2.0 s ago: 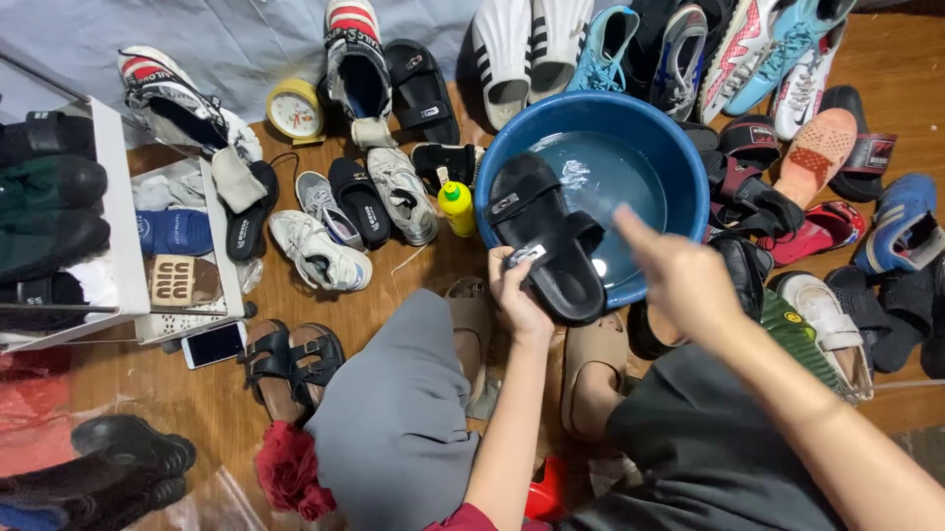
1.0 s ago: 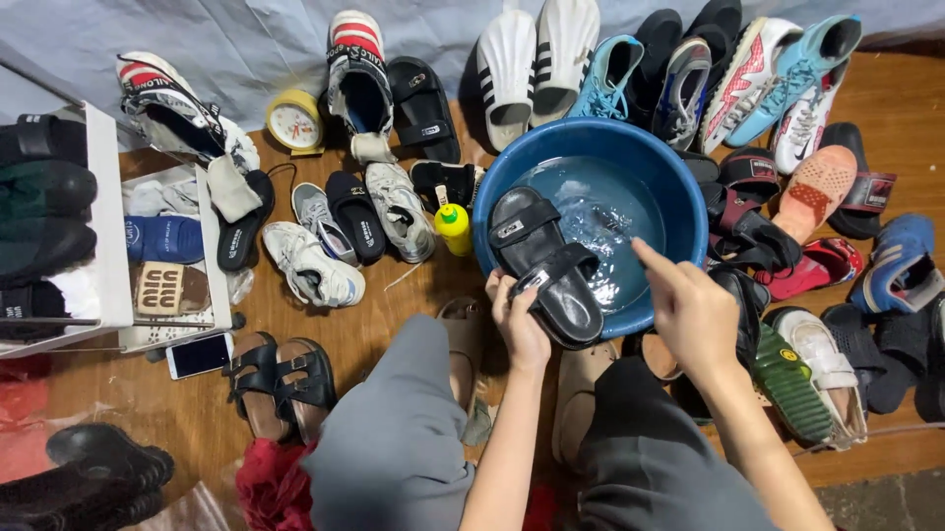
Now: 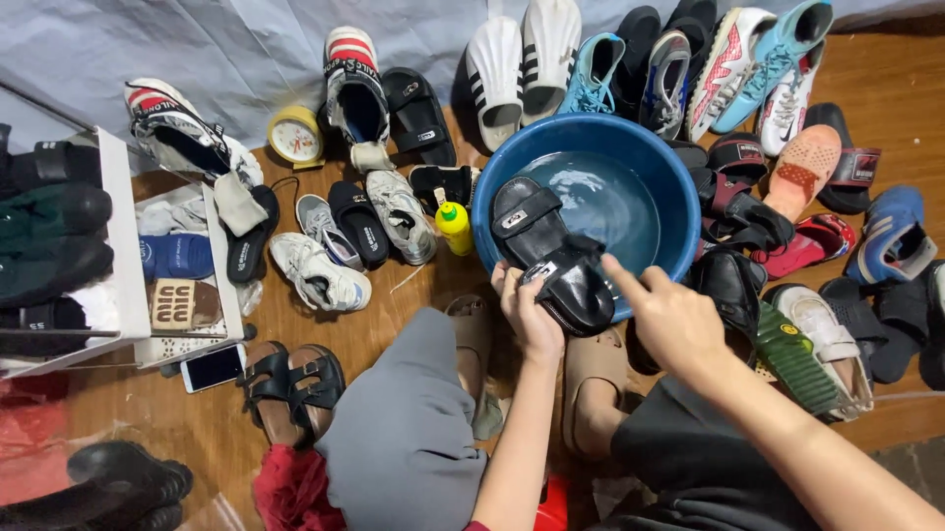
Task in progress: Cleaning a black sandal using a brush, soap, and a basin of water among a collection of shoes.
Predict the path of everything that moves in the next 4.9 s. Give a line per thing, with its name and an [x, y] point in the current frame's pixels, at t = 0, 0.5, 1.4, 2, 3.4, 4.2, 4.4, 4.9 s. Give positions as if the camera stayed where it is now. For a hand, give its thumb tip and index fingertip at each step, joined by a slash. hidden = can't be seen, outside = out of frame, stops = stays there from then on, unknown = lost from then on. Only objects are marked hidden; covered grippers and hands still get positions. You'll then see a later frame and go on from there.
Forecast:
black two-strap sandal: [551, 255] [551, 255] [542, 255] [535, 253] [556, 262] [564, 265] [563, 261] [573, 266]
small black brush: [594, 251] [586, 264] [558, 275] [592, 247] [593, 279] [607, 287] [597, 273] [600, 261]
left hand: [539, 277]/[528, 291] [537, 270]/[529, 277] [531, 264]/[516, 278] [526, 261]/[491, 269] [532, 265]/[519, 250] [533, 260]/[551, 253] [537, 260]/[555, 256] [549, 255]/[563, 262]
right hand: [651, 296]/[610, 261] [639, 309]/[599, 269] [612, 324]/[572, 285] [641, 300]/[604, 257] [678, 316]/[619, 277] [694, 316]/[632, 284] [678, 309]/[623, 273] [672, 278]/[618, 265]

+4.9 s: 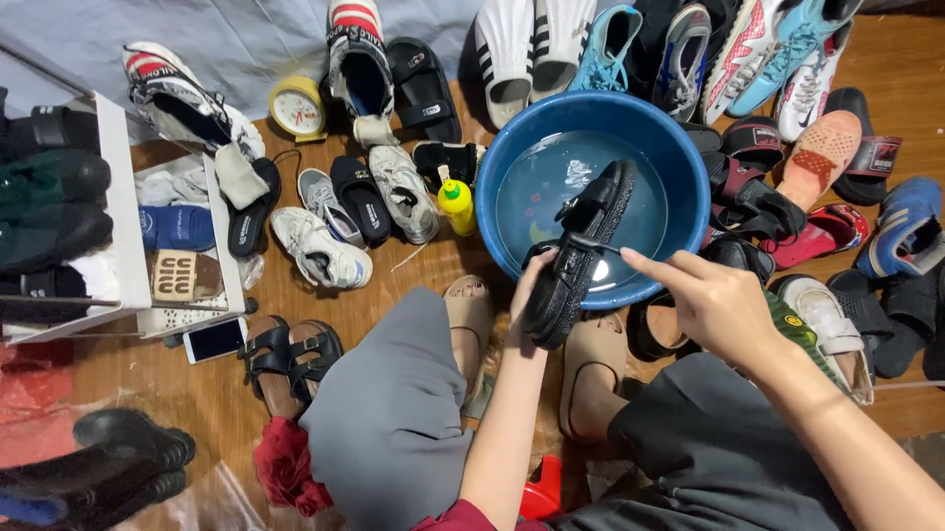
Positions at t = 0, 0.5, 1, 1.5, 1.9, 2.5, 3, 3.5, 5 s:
black two-strap sandal: [577, 252] [572, 255] [574, 250] [578, 255] [581, 252] [591, 254] [579, 256] [556, 247] [558, 253]
small black brush: [605, 248] [590, 272] [612, 248] [618, 240] [608, 249] [620, 230] [596, 264] [589, 256] [674, 235]
left hand: [554, 240]/[568, 247] [544, 253]/[565, 252] [547, 259]/[532, 237] [565, 261]/[538, 238] [574, 281]/[536, 227] [578, 292]/[552, 232] [562, 294]/[554, 236] [507, 259]/[529, 241] [527, 260]/[526, 229]
right hand: [679, 268]/[624, 253] [669, 304]/[615, 269] [688, 279]/[638, 244] [692, 279]/[632, 242] [684, 277]/[624, 252] [689, 265]/[639, 240] [668, 283]/[615, 267] [655, 281]/[611, 265] [696, 287]/[686, 247]

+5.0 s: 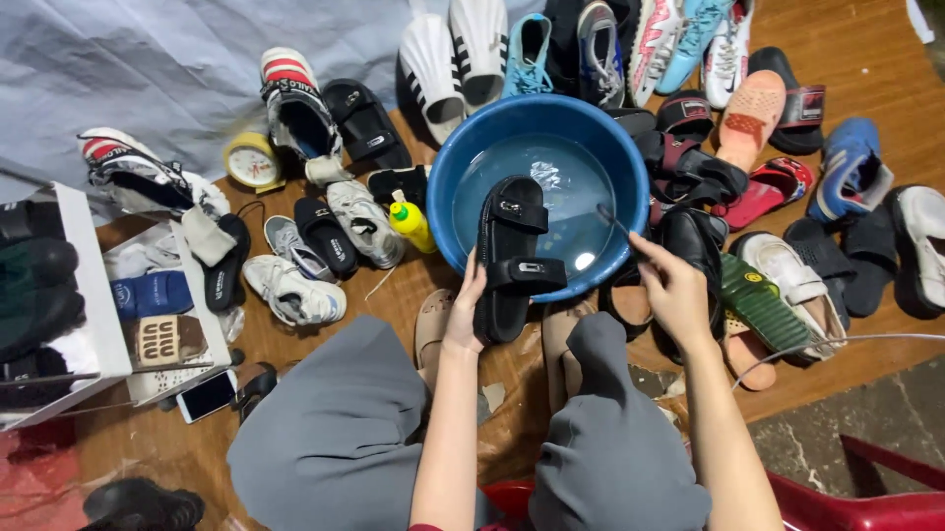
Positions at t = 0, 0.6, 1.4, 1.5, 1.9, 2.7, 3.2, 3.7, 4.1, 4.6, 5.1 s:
black two-strap sandal: [511, 260] [510, 258] [474, 263] [475, 266] [476, 267] [473, 268] [448, 290] [446, 300] [492, 273] [553, 264] [556, 262]
small black brush: [619, 224] [566, 231] hidden hidden hidden hidden hidden hidden [566, 268] stops
yellow dish soap bottle: [412, 227] [412, 227] [412, 227] [412, 227] [412, 227] [412, 227] [412, 227] [400, 209] [576, 162] [663, 198] [676, 205]
left hand: [481, 271]/[478, 241] [525, 286]/[500, 234] [490, 269]/[458, 242] [490, 273]/[459, 247] [486, 277]/[457, 251] [477, 278]/[454, 252] [428, 312]/[436, 298] [421, 318]/[434, 303] [461, 287]/[484, 273] [512, 277]/[534, 258] [520, 283]/[530, 255]
right hand: [649, 270]/[631, 234] [589, 263]/[579, 239] [591, 258]/[587, 258] [580, 261]/[577, 261] [577, 262]/[574, 261] [563, 233]/[567, 232] [441, 227]/[423, 194] [397, 221]/[410, 178] [558, 195]/[562, 132] [593, 231]/[582, 198] [625, 242]/[601, 197]

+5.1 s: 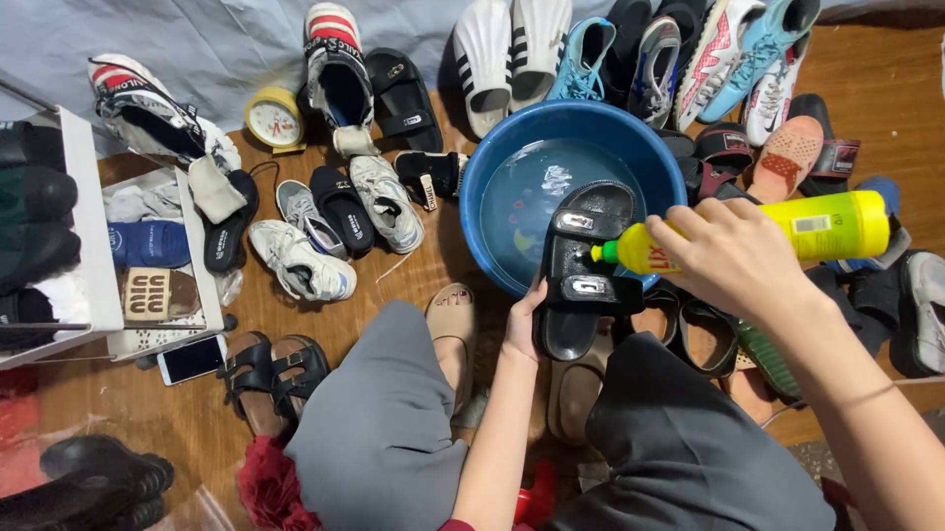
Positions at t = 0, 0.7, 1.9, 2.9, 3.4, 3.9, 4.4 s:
black two-strap sandal: [585, 270] [487, 269] [426, 276] [523, 270] [556, 274] [560, 278] [545, 271]
small black brush: [595, 278] [595, 278] [595, 278] [615, 242] [624, 275] [588, 280] [576, 300]
yellow dish soap bottle: [753, 236] [487, 121] [424, 208] [434, 216] stops
left hand: [546, 287]/[558, 259] [450, 296]/[472, 274] [393, 301]/[412, 280] [545, 290]/[508, 252] [557, 298]/[543, 252] [569, 303]/[543, 252] [561, 304]/[529, 249]
right hand: [673, 262]/[657, 214] [489, 136]/[511, 83] [425, 234]/[438, 170] [646, 250]/[649, 250] [679, 306]/[655, 278] [636, 307]/[612, 296] [627, 329]/[607, 318]

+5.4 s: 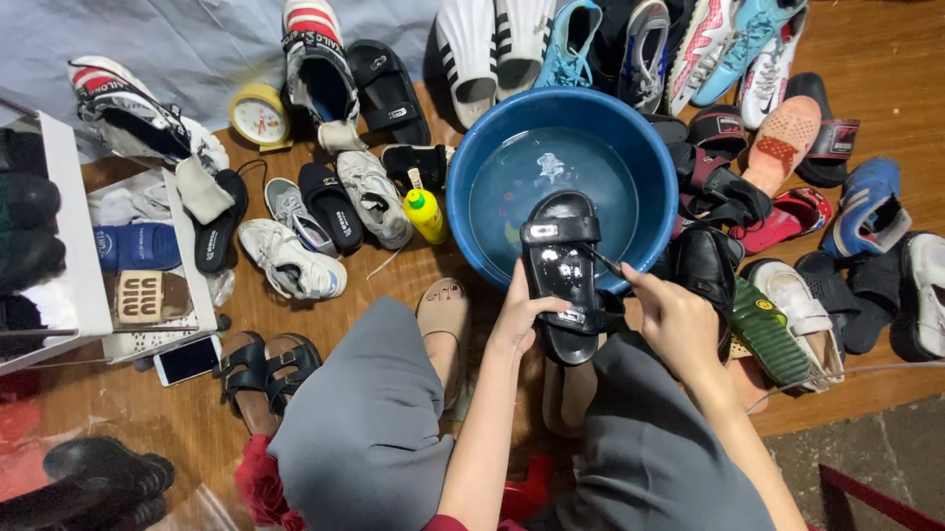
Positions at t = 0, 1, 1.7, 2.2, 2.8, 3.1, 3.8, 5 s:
black two-strap sandal: [564, 276] [574, 272] [586, 283] [572, 272] [584, 275] [575, 272] [566, 269] [584, 278]
small black brush: [605, 263] [608, 282] [612, 268] [620, 297] [639, 249] [645, 254] [632, 288] [632, 276]
left hand: [573, 312]/[548, 256] [584, 300]/[556, 243] [582, 319]/[568, 252] [559, 309]/[558, 242] [573, 312]/[567, 239] [562, 309]/[560, 250] [555, 305]/[550, 238] [570, 312]/[570, 241]
right hand: [647, 289]/[625, 273] [645, 309]/[631, 298] [663, 291]/[641, 283] [674, 318]/[639, 299] [690, 274]/[665, 251] [701, 281]/[669, 252] [696, 311]/[669, 287] [694, 298]/[655, 271]

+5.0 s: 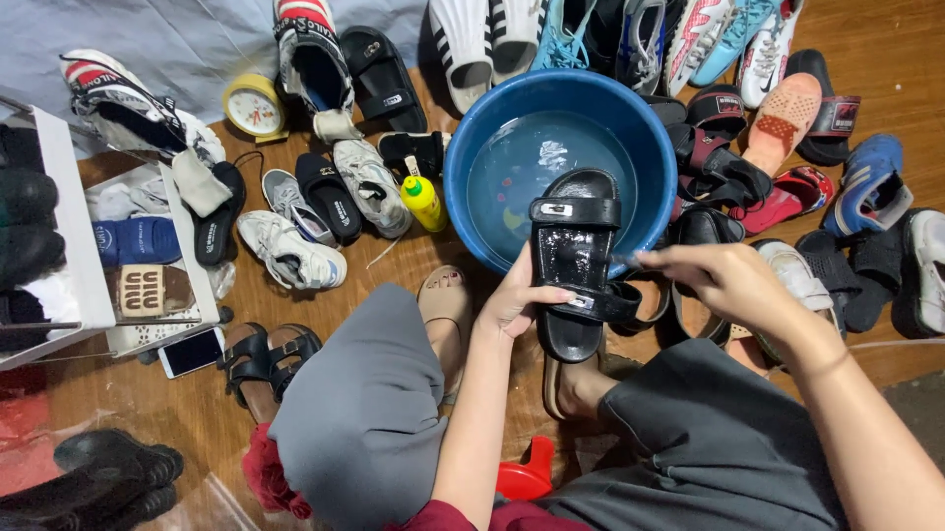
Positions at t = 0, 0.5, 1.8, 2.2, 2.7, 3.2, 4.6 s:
black two-strap sandal: [574, 264] [564, 260] [512, 238] [520, 238] [529, 242] [543, 246] [551, 247]
small black brush: [620, 260] [628, 234] [559, 299] [572, 304] [602, 300] [615, 253] [599, 241]
left hand: [561, 299]/[560, 228] [509, 237]/[562, 238] [452, 227]/[496, 217] [462, 219]/[511, 212] [482, 227]/[521, 215] [499, 226]/[547, 222] [501, 229]/[539, 225]
right hand: [685, 280]/[645, 255] [676, 261]/[653, 238] [600, 323]/[583, 314] [616, 313]/[600, 316] [661, 318]/[632, 297] [667, 275]/[641, 251] [621, 269]/[613, 252]

